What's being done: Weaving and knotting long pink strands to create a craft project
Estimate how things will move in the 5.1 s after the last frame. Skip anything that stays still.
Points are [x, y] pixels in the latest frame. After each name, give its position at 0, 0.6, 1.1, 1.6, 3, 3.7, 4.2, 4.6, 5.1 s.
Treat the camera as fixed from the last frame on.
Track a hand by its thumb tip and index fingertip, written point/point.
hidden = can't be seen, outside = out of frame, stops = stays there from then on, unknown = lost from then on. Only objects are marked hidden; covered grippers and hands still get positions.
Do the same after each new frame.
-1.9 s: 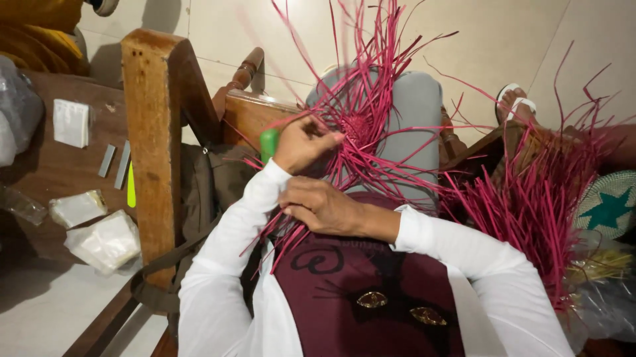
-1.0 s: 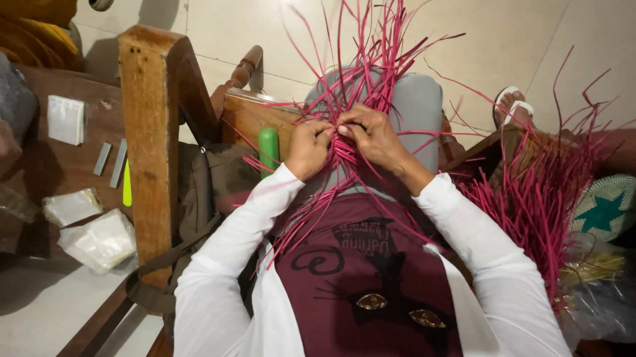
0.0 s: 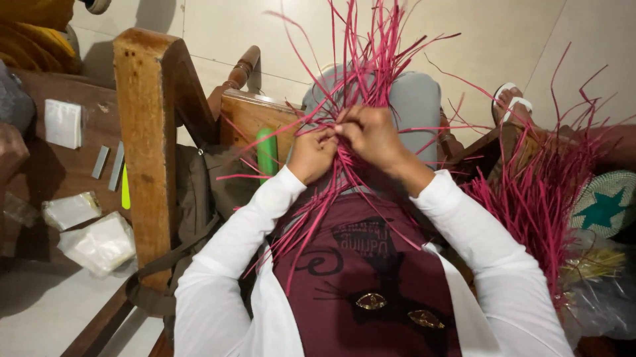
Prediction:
left hand: [339, 141]/[344, 138] [336, 139]/[340, 140] [347, 138]/[345, 137] [338, 137]/[338, 134] [341, 137]/[345, 131] [326, 127]/[338, 131] [347, 133]/[350, 130] [343, 135]/[347, 131] [339, 108]/[338, 93]
right hand: [336, 126]/[338, 126] [346, 154]/[342, 156] [354, 137]/[355, 142] [346, 141]/[344, 133] [343, 139]/[339, 137] [305, 176]/[304, 178] [343, 133]/[345, 122] [350, 130]/[350, 129] [339, 135]/[338, 133]

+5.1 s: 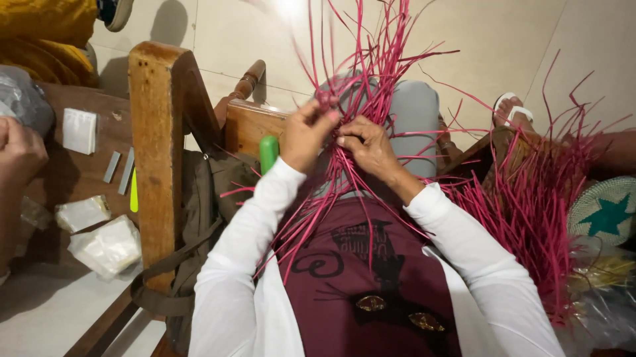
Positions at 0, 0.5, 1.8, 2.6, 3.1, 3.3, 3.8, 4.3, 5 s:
left hand: [336, 113]/[335, 99] [325, 136]/[323, 136] [328, 137]/[333, 132] [247, 160]/[241, 153] [262, 162]/[262, 162] [275, 156]/[277, 140] [281, 171]/[284, 166] [336, 140]/[327, 141] [338, 142]/[343, 142]
right hand: [337, 140]/[336, 137] [339, 139]/[339, 135] [339, 139]/[335, 136] [335, 140]/[336, 138] [338, 139]/[339, 137] [340, 140]/[342, 138] [342, 141]/[338, 134] [345, 147]/[342, 133] [340, 157]/[342, 156]

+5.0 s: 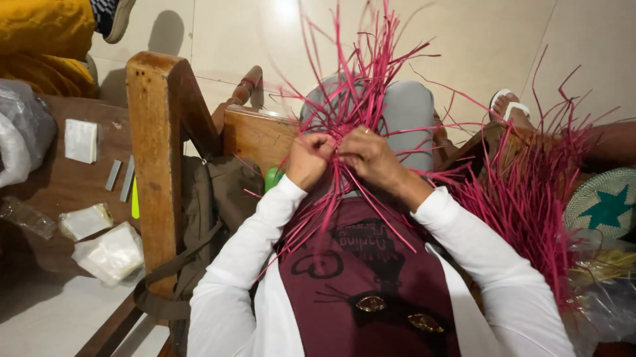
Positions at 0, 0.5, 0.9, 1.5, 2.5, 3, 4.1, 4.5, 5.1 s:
right hand: [335, 157]/[336, 156] [321, 128]/[320, 125] [333, 149]/[332, 147] [340, 145]/[333, 139] [339, 150]/[332, 139] [334, 152]/[332, 151] [337, 139]/[329, 134] [339, 133]/[334, 131] [343, 131]/[341, 131]

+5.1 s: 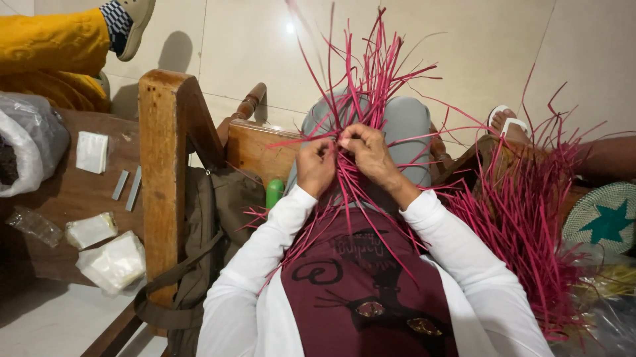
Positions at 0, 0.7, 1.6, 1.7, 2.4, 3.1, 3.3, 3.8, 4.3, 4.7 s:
pink woven piece with loose strands: [342, 146] [347, 142] [338, 146] [338, 146] [345, 146] [341, 149] [340, 151] [341, 152] [344, 148] [369, 140]
left hand: [334, 146]/[337, 146] [335, 149]/[334, 148] [331, 148]/[336, 148] [332, 145]/[335, 150] [339, 148]/[336, 147] [331, 146]/[331, 140] [317, 158]/[317, 155] [265, 148]/[268, 138] [320, 160]/[298, 138] [376, 180]/[381, 145]
right hand: [342, 142]/[340, 143] [317, 175]/[314, 170] [339, 155]/[336, 154] [339, 152]/[335, 148] [347, 169]/[344, 173] [347, 168]/[347, 156] [346, 165]/[347, 162] [348, 167]/[348, 160] [345, 168]/[347, 159] [349, 180]/[347, 171]

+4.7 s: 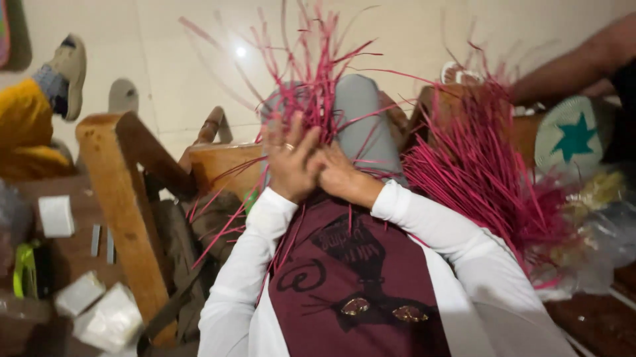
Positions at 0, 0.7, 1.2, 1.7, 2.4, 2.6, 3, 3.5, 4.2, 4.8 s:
pink woven piece with loose strands: [312, 127] [306, 138] [308, 136] [309, 133] [312, 137] [310, 136] [313, 139] stops
large tied bundle of pink strands: [492, 183] [492, 183] [492, 183] [498, 219] [537, 235] [557, 252] [566, 263] outside stops
clear plastic bag: [581, 235] [581, 235] [581, 235] [581, 235] [581, 235] [581, 235] [581, 235] [581, 235] [581, 235] [625, 234]
left hand: [324, 160]/[320, 126] [314, 145]/[300, 115] [314, 146]/[302, 116] [312, 146]/[303, 116] [315, 146]/[304, 117] [315, 144]/[301, 115] [315, 148]/[302, 119] [317, 146]/[303, 117] [318, 148]/[307, 119] [324, 149]/[306, 121]
right hand: [311, 171]/[307, 164] [598, 195]/[604, 169] [543, 258]/[530, 211] [536, 216]/[518, 227] [556, 219]/[555, 216] [569, 224]/[573, 228] [603, 233]/outside [510, 179]/[512, 188] [477, 269]/[474, 264] [512, 263]/[524, 260]

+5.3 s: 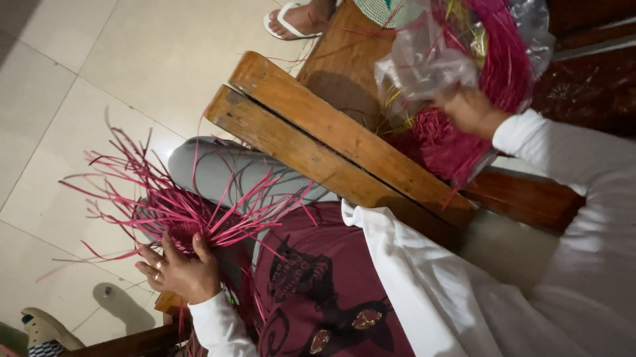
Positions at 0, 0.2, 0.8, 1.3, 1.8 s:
pink woven piece with loose strands: [184, 235] [190, 234] [192, 236] [196, 233] [197, 231]
clear plastic bag: [439, 60] [432, 61] [453, 37] [430, 52] [430, 52]
bundle of yellow strands: [469, 38] [469, 38] [469, 38] [434, 107] [425, 122]
small bundle of dark pink strands: hidden hidden [464, 46] [389, 103] [389, 103]
left hand: [196, 235]/[165, 233] [202, 233]/[171, 233] [206, 233]/[176, 232] [209, 231]/[181, 230] [210, 233]/[184, 228]
right hand: [453, 106]/[434, 100] [461, 122]/[413, 102] [438, 63]/[429, 56] [436, 128]/[436, 131] [435, 133]/[435, 137]

